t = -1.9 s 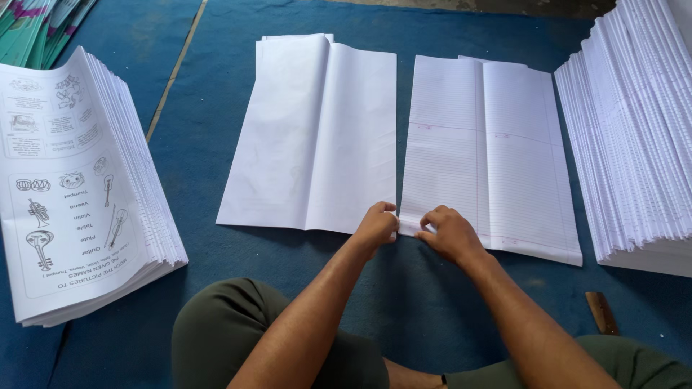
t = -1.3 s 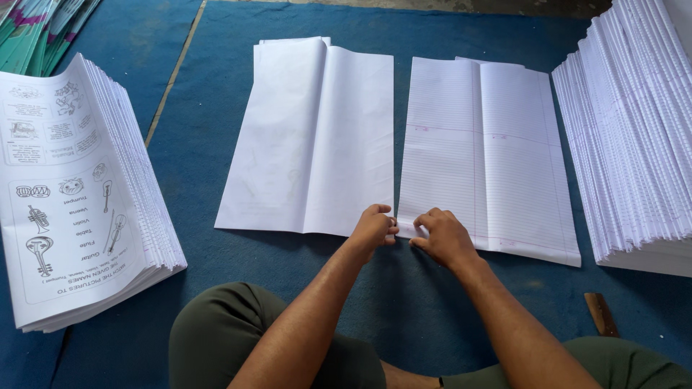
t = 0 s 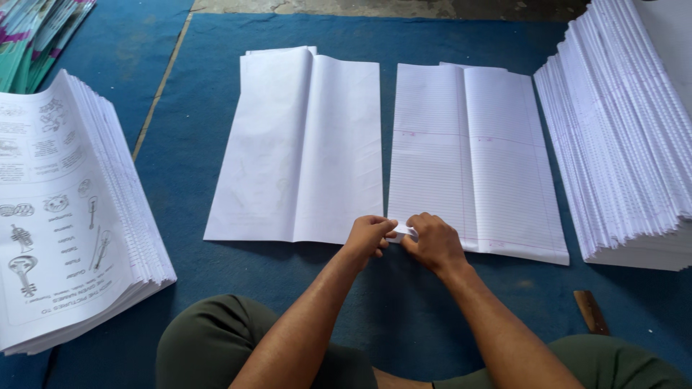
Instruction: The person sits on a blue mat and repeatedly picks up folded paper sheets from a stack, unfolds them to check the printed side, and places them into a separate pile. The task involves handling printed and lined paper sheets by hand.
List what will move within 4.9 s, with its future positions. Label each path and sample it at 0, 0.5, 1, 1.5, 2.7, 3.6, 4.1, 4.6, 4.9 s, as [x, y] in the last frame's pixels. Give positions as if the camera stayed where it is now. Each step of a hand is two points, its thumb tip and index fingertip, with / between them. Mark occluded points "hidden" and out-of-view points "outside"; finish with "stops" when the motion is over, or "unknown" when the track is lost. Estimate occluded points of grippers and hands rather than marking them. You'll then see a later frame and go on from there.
folded bundle of lined sheets: [673, 54] [673, 54] [673, 54] [673, 54] outside outside outside outside [627, 94]
left hand: [396, 222]/[391, 225] [391, 208]/[384, 203] [394, 217]/[387, 209] [392, 222]/[382, 210] stops
right hand: [404, 236]/[410, 228] [405, 232]/[414, 233] [439, 202]/[448, 210] [563, 151]/[574, 155] [680, 150]/[683, 171] [653, 162]/[675, 155] [649, 165]/[681, 131] [623, 101]/[647, 78] [593, 100]/[610, 79]

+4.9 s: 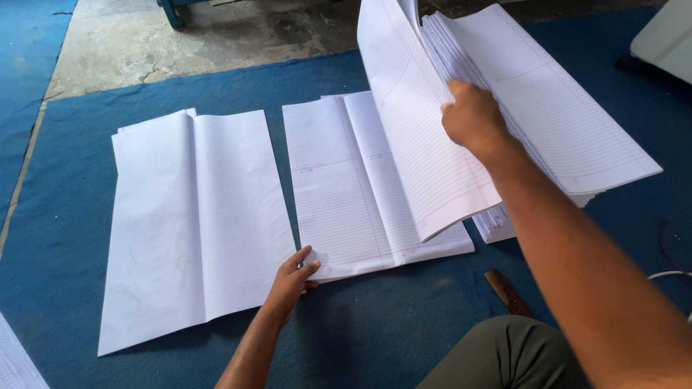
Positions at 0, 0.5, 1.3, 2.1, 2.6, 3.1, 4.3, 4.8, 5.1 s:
folded bundle of lined sheets: [422, 119] [405, 166] [406, 163] [409, 169] [420, 165] [444, 176] [410, 179] [406, 178] [404, 178]
single lined sheet: [368, 182] [357, 187] [349, 189] [342, 181] [385, 160] [402, 167] [397, 178] stops
left hand: [318, 263]/[307, 251] [317, 266]/[306, 253] [317, 266]/[305, 254] [334, 251]/[322, 229] [423, 227]/[412, 201] [454, 232]/[444, 213] [386, 237]/[383, 241] [383, 237]/[382, 238] [378, 239]/[375, 241]
right hand: [444, 107]/[452, 87] [427, 160]/[430, 147] [431, 161]/[435, 148] [436, 167]/[447, 153] [435, 169]/[440, 159] [439, 157]/[439, 167] [425, 199]/[443, 193] [423, 200]/[441, 201] [421, 201]/[425, 208]

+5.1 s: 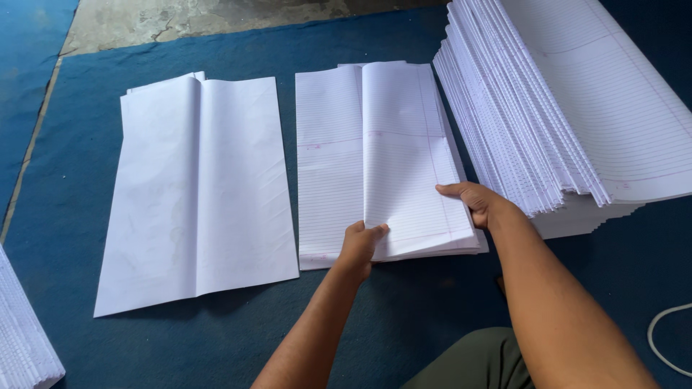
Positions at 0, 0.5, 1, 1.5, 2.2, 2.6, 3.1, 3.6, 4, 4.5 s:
folded bundle of lined sheets: [419, 162] [406, 146] [342, 158] [285, 170] [289, 183] stops
single lined sheet: [411, 157] [403, 147] [340, 158] [283, 170] [287, 184] stops
white sheet printed with instrument drawings: [198, 186] [198, 186] [198, 186] [198, 186] [203, 183] [205, 183] [199, 185] [186, 192] [186, 194] [180, 182]
left hand: [385, 225]/[383, 226] [374, 214]/[373, 220] [257, 207]/[268, 226] [157, 252]/[155, 258] [155, 276]/[121, 277] [149, 278]/[136, 275] [147, 263]/[139, 270] [170, 240]/[156, 255] [187, 229]/[187, 234] [210, 225]/[196, 235]
right hand: [437, 188]/[441, 196] [435, 176]/[436, 171] [373, 184]/[371, 177] [316, 206]/[315, 201] [318, 217]/[319, 211] stops

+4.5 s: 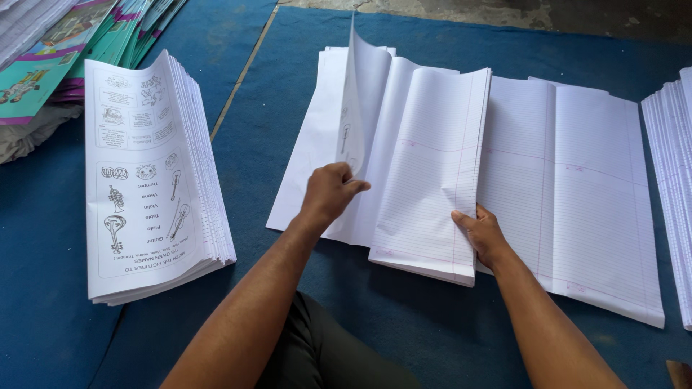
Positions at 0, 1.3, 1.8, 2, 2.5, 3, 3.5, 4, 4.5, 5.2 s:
white sheet printed with instrument drawings: [370, 140] [419, 156] [422, 154] [422, 154] [417, 148] [411, 158] [419, 149] [426, 159] [438, 152] [478, 117]
left hand: [370, 186]/[354, 190] [365, 198]/[367, 204] [366, 200]/[367, 204] [367, 200]/[368, 205] [373, 194]/[371, 199] [372, 200]/[366, 202] [381, 192]/[379, 198] [392, 211]/[389, 215] [392, 202]/[397, 202] [419, 128]/[425, 128]
right hand: [453, 213]/[452, 207] [445, 196]/[442, 189] [445, 196]/[443, 187] [444, 197]/[443, 189] [446, 188]/[436, 188] [439, 188]/[435, 204] [445, 177]/[442, 187] [447, 196]/[453, 194] [464, 200]/[462, 188] [497, 212]/[499, 203]

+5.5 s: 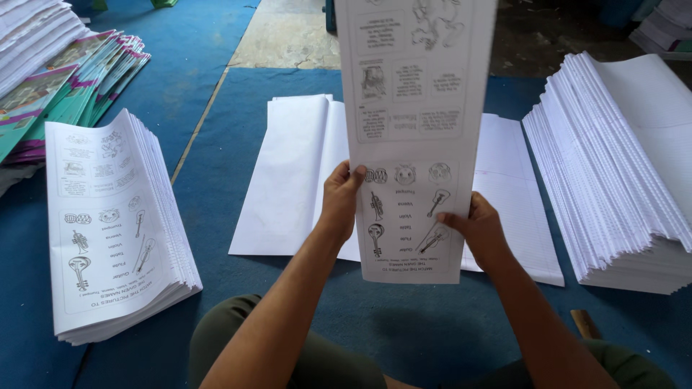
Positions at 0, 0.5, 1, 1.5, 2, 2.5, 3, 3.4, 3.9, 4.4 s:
white sheet printed with instrument drawings: [411, 140] [448, 149] [446, 155] [443, 152] [441, 149] [444, 151] [447, 157] [443, 155] [441, 159] [443, 151]
left hand: [363, 166]/[370, 166] [376, 195]/[384, 190] [388, 185]/[383, 175] [389, 210]/[384, 202] [382, 203]/[374, 196] [368, 194]/[384, 194] [378, 202]/[385, 202] [385, 205]/[388, 208] [384, 218]/[389, 215] [384, 217]/[391, 214]
right hand: [439, 215]/[447, 202] [460, 200]/[471, 185] [451, 197]/[463, 180] [454, 196]/[463, 184] [456, 192]/[465, 177] [460, 194]/[469, 177] [457, 196]/[471, 178] [451, 209]/[457, 197] [447, 219]/[453, 209] [445, 219]/[449, 214]

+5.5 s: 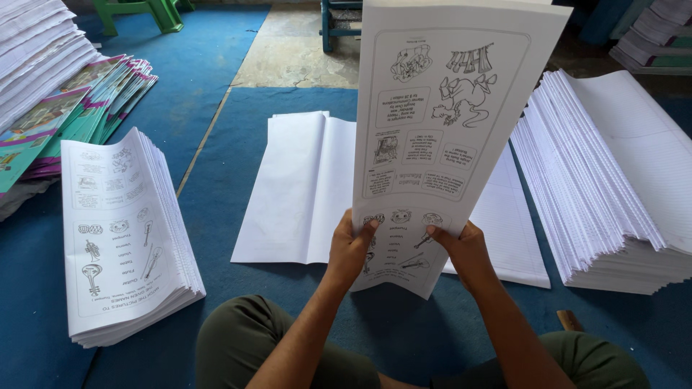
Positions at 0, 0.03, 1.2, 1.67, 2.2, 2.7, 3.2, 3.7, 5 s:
white sheet printed with instrument drawings: [426, 160] [426, 160] [414, 157] [353, 152] [204, 164] [122, 201] [131, 223] [135, 226] [146, 225]
left hand: [374, 221]/[375, 216] [374, 220]/[375, 215] [368, 224]/[374, 226] [321, 186]/[326, 188] [175, 182]/[181, 179] [98, 224]/[102, 224] [107, 246]/[107, 247] [116, 248]/[84, 244] [92, 221]/[103, 227]
right hand: [430, 230]/[430, 224] [430, 230]/[430, 224] [422, 233]/[425, 226] [381, 188]/[385, 179] [247, 185]/[254, 169] [170, 234]/[181, 210] [180, 258]/[192, 231] [184, 263]/[204, 235] [181, 246]/[191, 214]

